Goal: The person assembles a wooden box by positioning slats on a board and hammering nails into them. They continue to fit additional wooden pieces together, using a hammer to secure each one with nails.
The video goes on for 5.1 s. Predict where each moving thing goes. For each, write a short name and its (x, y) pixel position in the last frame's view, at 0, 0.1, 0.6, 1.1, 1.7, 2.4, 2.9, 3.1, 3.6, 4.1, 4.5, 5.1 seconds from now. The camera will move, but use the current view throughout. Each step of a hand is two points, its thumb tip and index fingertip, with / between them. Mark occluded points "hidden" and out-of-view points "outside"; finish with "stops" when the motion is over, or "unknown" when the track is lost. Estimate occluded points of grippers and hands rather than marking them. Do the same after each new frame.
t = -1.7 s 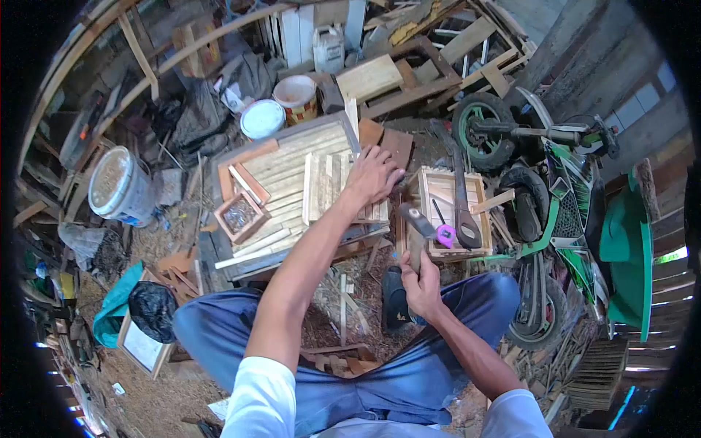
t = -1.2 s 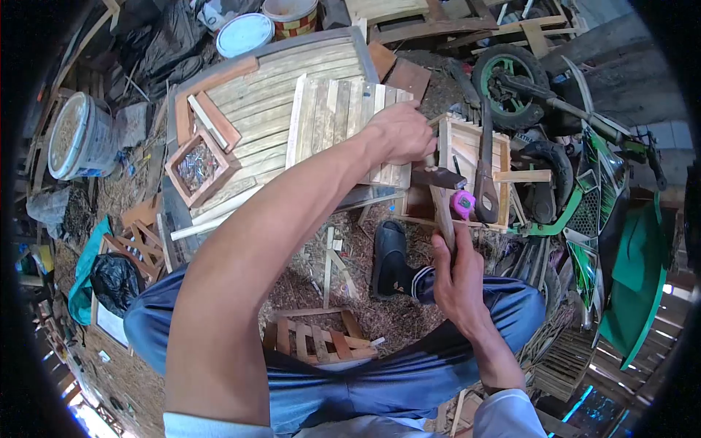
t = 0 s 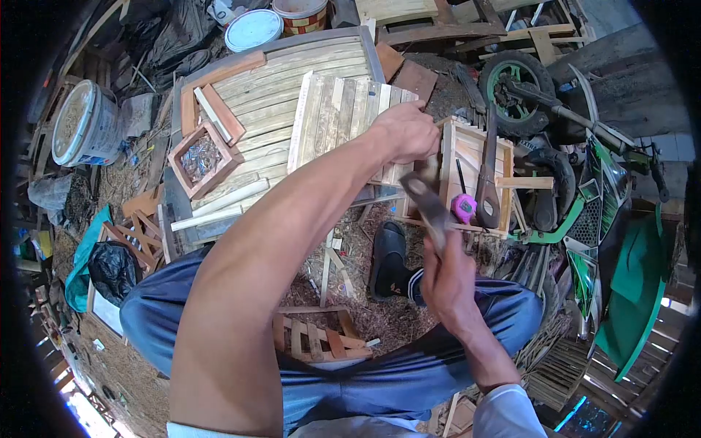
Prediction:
wooden-handled hammer: (434, 224) (425, 212) (438, 224) (433, 211) (433, 212) (432, 218) (440, 223) (441, 222) (437, 218) (441, 216) (425, 216) (429, 215)

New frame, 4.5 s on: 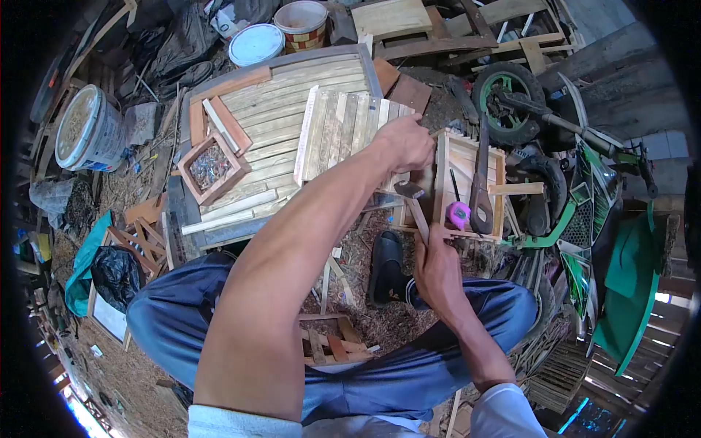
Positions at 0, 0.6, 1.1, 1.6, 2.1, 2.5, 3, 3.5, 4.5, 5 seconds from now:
wooden-handled hammer: (421, 220) (425, 219) (447, 222) (438, 209) (424, 188) (419, 182) (426, 179) (430, 190) (426, 187) (439, 186)
left hand: (429, 156)/(406, 160) (428, 150)/(406, 155) (434, 153)/(409, 156) (433, 151)/(406, 151) (437, 147)/(422, 145) (417, 129)/(402, 98) (410, 126)/(393, 98) (408, 122)/(393, 92) (396, 173)/(405, 130) (395, 170)/(402, 133)
right hand: (419, 241)/(428, 238) (424, 242)/(432, 236) (440, 220)/(434, 239) (408, 210)/(422, 213) (392, 196)/(409, 195) (394, 195)/(409, 193) (400, 197)/(413, 195) (393, 196)/(414, 190) (405, 194)/(418, 192) (410, 186)/(424, 186)

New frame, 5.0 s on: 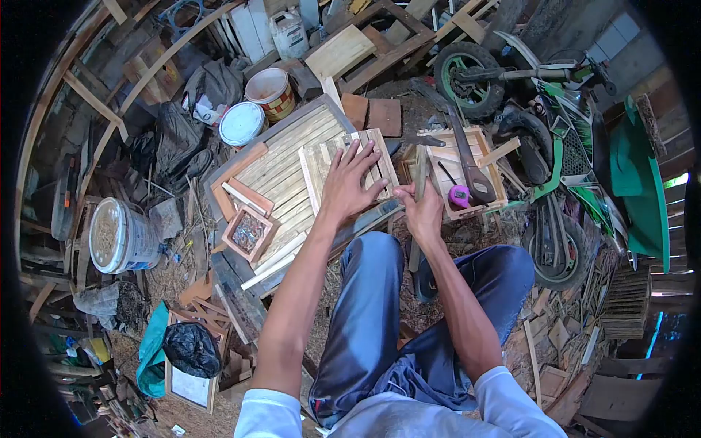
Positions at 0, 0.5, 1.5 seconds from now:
wooden-handled hammer: (421, 181) (415, 178) (432, 215)
left hand: (384, 183)/(378, 154) (386, 186)/(378, 155) (410, 165)/(388, 173)
right hand: (399, 190)/(410, 186) (397, 194)/(410, 190) (426, 215)/(420, 226)

